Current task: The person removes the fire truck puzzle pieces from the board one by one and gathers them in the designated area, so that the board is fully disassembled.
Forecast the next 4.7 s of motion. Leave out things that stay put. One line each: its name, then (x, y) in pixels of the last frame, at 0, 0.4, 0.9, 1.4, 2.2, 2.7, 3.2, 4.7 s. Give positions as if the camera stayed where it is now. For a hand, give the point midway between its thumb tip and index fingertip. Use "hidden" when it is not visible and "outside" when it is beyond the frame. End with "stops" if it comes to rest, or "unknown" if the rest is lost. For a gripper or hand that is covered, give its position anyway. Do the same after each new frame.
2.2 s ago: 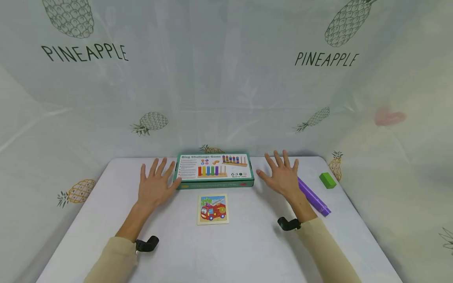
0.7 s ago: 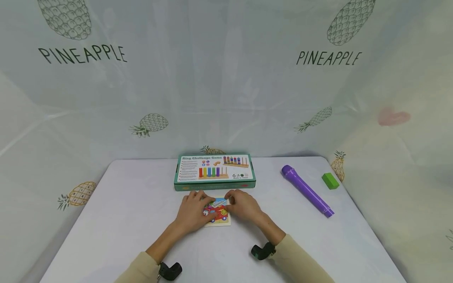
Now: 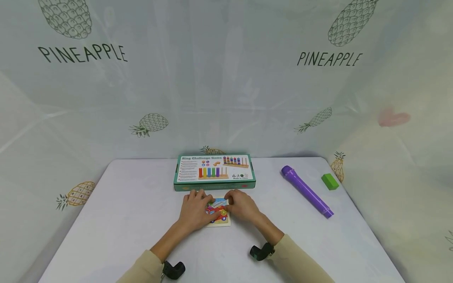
blue sky and ladder puzzle piece: (224, 201) (224, 201) (224, 201) (224, 201) (224, 201) (224, 200) (222, 199) (260, 199)
right hand: (225, 207) (226, 206) (225, 206) (226, 204) (227, 204) (226, 203) (225, 202) (264, 198)

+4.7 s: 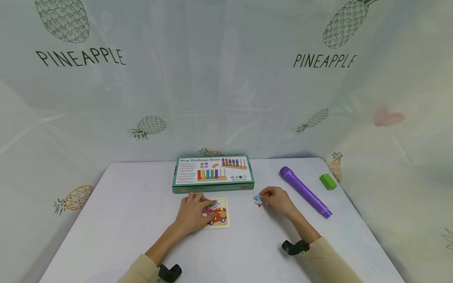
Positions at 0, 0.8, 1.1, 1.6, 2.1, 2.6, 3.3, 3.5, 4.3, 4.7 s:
right hand: (262, 199) (262, 200) (262, 200) (262, 200) (262, 200) (263, 198) (232, 203) (224, 207) (219, 211) (219, 210)

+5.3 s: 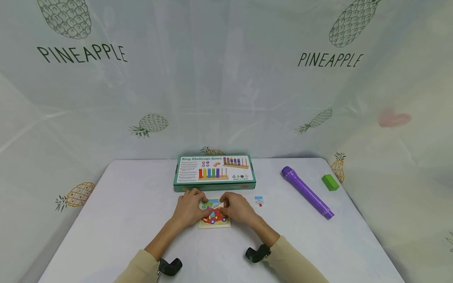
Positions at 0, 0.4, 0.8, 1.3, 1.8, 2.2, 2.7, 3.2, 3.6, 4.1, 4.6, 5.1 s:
blue and green edge puzzle piece: (214, 203) (214, 203) (214, 203) (215, 202) (215, 202) (215, 203) (236, 196) (247, 199) stops
right hand: (220, 209) (220, 208) (219, 208) (219, 207) (220, 207) (221, 206) (243, 200) (254, 201) stops

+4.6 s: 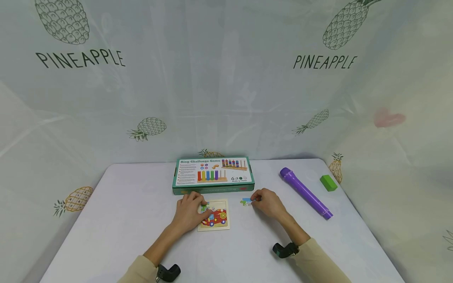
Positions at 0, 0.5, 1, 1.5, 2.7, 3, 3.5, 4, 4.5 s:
right hand: (254, 206) (254, 205) (254, 206) (255, 206) (250, 206) (229, 208) (211, 213) stops

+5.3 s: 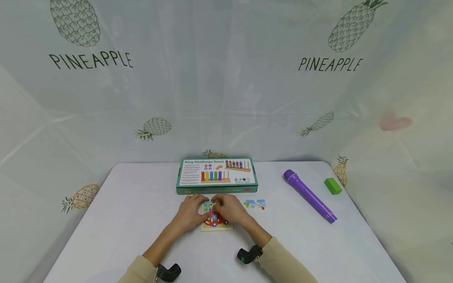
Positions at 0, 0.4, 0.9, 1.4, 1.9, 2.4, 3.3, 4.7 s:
green tree corner puzzle piece: (207, 206) (207, 206) (208, 205) (208, 207) (207, 208) (214, 203) (240, 204) (237, 205)
right hand: (212, 207) (212, 208) (212, 206) (211, 206) (210, 210) (218, 202) (243, 204) (235, 208)

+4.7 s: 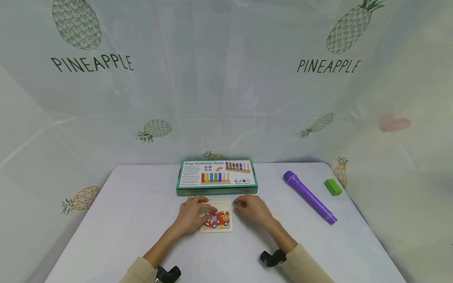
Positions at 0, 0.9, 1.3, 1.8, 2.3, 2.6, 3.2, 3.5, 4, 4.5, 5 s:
red and yellow hose puzzle piece: (225, 218) (225, 218) (225, 218) (224, 217) (223, 215) (224, 217) (224, 217) (225, 217) (224, 216) (228, 207) (256, 216)
left hand: (213, 217) (216, 223) (217, 224) stops
right hand: (235, 209) (227, 221) (226, 220) (225, 220) (226, 219) (227, 219) (227, 220) (227, 220) (227, 220) (230, 209) (259, 214)

